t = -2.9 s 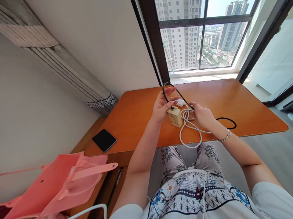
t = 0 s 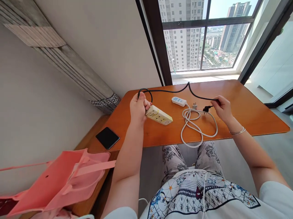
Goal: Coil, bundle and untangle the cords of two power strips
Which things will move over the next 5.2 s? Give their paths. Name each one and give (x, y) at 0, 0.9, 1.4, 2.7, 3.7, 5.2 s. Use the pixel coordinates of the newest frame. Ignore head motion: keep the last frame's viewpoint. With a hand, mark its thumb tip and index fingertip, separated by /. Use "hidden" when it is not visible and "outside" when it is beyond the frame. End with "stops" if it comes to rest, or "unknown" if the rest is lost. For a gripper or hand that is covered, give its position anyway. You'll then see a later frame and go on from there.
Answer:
cream power strip with black cord: (159, 116) (172, 127) (178, 134) (180, 133) (183, 128) (184, 130)
left hand: (142, 87)/(142, 99) (159, 92)/(161, 104) (171, 105)/(172, 111) (176, 102)/(172, 113) (157, 94)/(161, 110) (185, 108)/(189, 112)
right hand: (211, 100)/(212, 103) (203, 99)/(209, 85) (186, 101)/(181, 102) (187, 99)/(188, 107) (184, 115)/(182, 108) (179, 117)/(179, 102)

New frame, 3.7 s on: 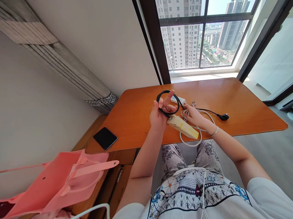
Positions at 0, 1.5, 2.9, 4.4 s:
cream power strip with black cord: (182, 127) (183, 129) (184, 139) (184, 137)
left hand: (155, 93)/(159, 109) (184, 107)/(187, 111) (169, 93)/(169, 108) unknown
right hand: (183, 114)/(180, 107) (177, 116)/(178, 101) (190, 99)/(185, 103) (180, 112)/(180, 114)

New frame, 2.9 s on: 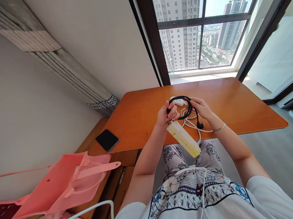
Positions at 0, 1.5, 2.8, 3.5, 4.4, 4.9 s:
cream power strip with black cord: (184, 139) (184, 137) (180, 141) (183, 138) (177, 142) (181, 144)
right hand: (189, 100)/(184, 103) (179, 112)/(180, 115) (187, 108)/(182, 109) (189, 108)/(188, 114) (188, 108)/(191, 116) (193, 107)/(192, 118)

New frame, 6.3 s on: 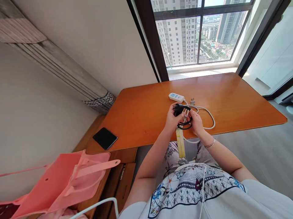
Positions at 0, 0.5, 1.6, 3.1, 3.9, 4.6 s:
cream power strip with black cord: (180, 142) (180, 142) (181, 127) (191, 114) (198, 111) (223, 86)
left hand: (187, 112)/(180, 105) (185, 109)/(182, 110) (179, 112)/(176, 109) (186, 118)/(184, 113) (196, 132)/(199, 123) (182, 117)/(183, 112)
right hand: (191, 108)/(190, 118) (199, 107)/(193, 117) unknown

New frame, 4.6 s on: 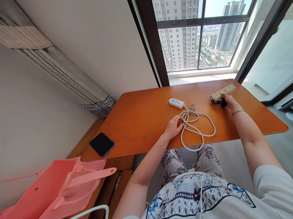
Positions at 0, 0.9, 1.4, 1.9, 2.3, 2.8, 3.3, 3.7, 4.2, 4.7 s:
cream power strip with black cord: (223, 92) (216, 92) (216, 92) stops
left hand: (182, 123)/(183, 118) (181, 124)/(183, 120) (181, 124)/(183, 120) (181, 124)/(183, 121) (181, 124)/(183, 121) (180, 124)/(183, 119) (181, 125)/(185, 122) (180, 123)/(182, 121) (176, 119)/(177, 118) (179, 120)/(181, 117)
right hand: (220, 94)/(219, 93) (217, 91)/(220, 91) (221, 91)/(223, 89) (215, 98)/(214, 97) (214, 96)/(214, 94) (203, 109)/(202, 105) (196, 135)/(192, 129) (198, 132)/(192, 126) (198, 136)/(194, 132) (195, 137)/(195, 136)

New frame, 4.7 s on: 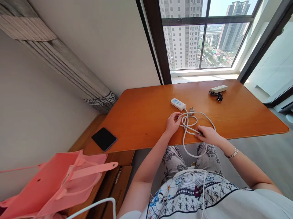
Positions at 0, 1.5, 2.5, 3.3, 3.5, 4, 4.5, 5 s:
white power strip with white cord: (178, 104) (147, 110) (139, 113) (136, 115) (139, 113) stops
left hand: (181, 118)/(182, 115) (161, 104)/(162, 106) (192, 120)/(188, 120) (148, 94)/(152, 94) (166, 104)/(169, 109) (188, 112)/(192, 111) (170, 103)/(182, 106) (177, 104)/(179, 117)

